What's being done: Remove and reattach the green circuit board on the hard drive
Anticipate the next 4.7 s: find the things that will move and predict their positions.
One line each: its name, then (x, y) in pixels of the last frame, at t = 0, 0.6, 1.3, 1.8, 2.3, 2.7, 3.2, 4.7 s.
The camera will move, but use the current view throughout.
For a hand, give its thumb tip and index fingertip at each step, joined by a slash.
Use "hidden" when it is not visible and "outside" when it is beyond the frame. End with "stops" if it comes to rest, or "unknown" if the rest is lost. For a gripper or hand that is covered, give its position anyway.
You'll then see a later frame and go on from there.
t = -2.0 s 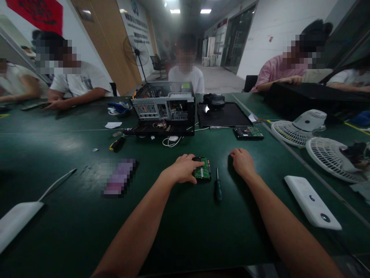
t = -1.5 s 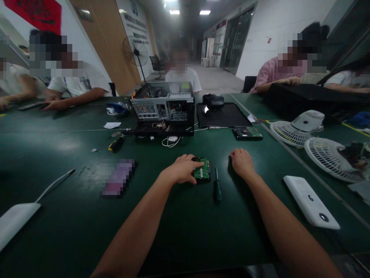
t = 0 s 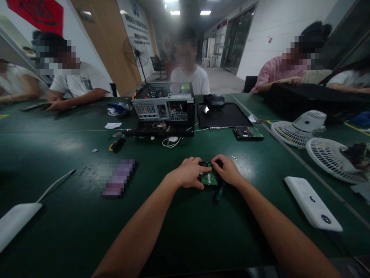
green-handled screwdriver: (220, 191) (220, 191) (220, 191) (220, 190) (221, 189) (230, 148) (223, 154) (222, 154)
left hand: (204, 188)/(213, 168) (204, 188)/(213, 168) (204, 189)/(213, 168) (204, 188)/(212, 169) (201, 180)/(207, 163) (205, 186)/(212, 169) stops
right hand: (213, 163)/(212, 163) (213, 164)/(211, 165) (213, 167)/(209, 167) (221, 167)/(222, 166) (228, 187)/(222, 182) (223, 152)/(226, 146) (218, 156)/(218, 151) (218, 156)/(218, 151)

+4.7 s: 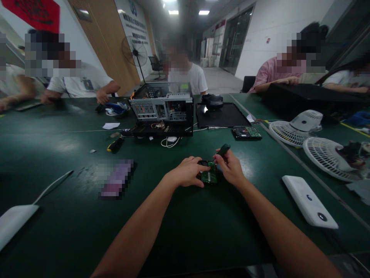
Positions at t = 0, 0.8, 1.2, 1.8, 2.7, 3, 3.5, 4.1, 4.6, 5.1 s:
green-handled screwdriver: (221, 153) (221, 153) (220, 153) (217, 154) (212, 154) stops
left hand: (204, 186)/(212, 168) (204, 185)/(212, 168) (203, 185)/(211, 168) (212, 168)/(214, 147) (208, 156)/(218, 146) (208, 155)/(217, 146) (210, 156)/(218, 148) (211, 155)/(216, 149) (211, 157)/(219, 152) (209, 154)/(215, 150)
right hand: (217, 156)/(217, 151) (215, 157)/(226, 139) (215, 156)/(214, 152) (213, 158)/(214, 156) (214, 160)/(213, 160) stops

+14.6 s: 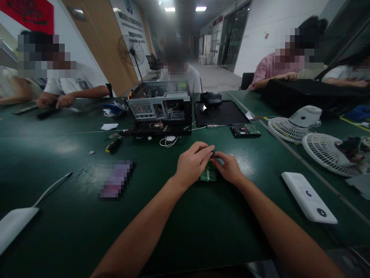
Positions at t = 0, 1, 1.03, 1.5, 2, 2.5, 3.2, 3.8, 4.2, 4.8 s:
green-handled screwdriver: (212, 154) (212, 152) (212, 152) (216, 153) (219, 151) (220, 151) (255, 145) (236, 156) (234, 155) (231, 158)
left hand: (210, 154)/(215, 147) (211, 156)/(216, 144) (211, 156)/(216, 144) (212, 158)/(221, 146) (204, 170)/(202, 160) (205, 177)/(205, 161) (205, 177)/(210, 163) (204, 189)/(210, 165) stops
right hand: (212, 160)/(209, 157) (211, 159)/(210, 157) (211, 159)/(210, 157) (214, 159)/(212, 149) (216, 156)/(220, 146) (215, 156)/(220, 147) (250, 143)/(255, 138) (232, 156)/(232, 153) (231, 155)/(231, 155) (226, 159)/(228, 160)

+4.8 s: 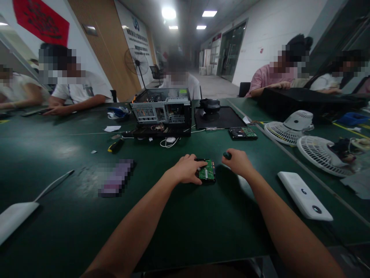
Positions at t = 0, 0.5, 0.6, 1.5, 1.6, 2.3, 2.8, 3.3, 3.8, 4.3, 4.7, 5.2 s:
green-handled screwdriver: (228, 156) (218, 163) (218, 163) (218, 164) (218, 164) (220, 162) (223, 159) (220, 161) (228, 153) (226, 154) (226, 155) (222, 155)
right hand: (223, 157)/(225, 159) (213, 166)/(210, 163) (212, 166)/(210, 164) (212, 166)/(211, 166) (212, 166)/(211, 166) (213, 165)/(212, 165) (216, 162)/(216, 163) (212, 164)/(214, 164) (235, 142)/(229, 150) (229, 144)/(225, 152) (229, 144)/(225, 152) (225, 145)/(217, 149)

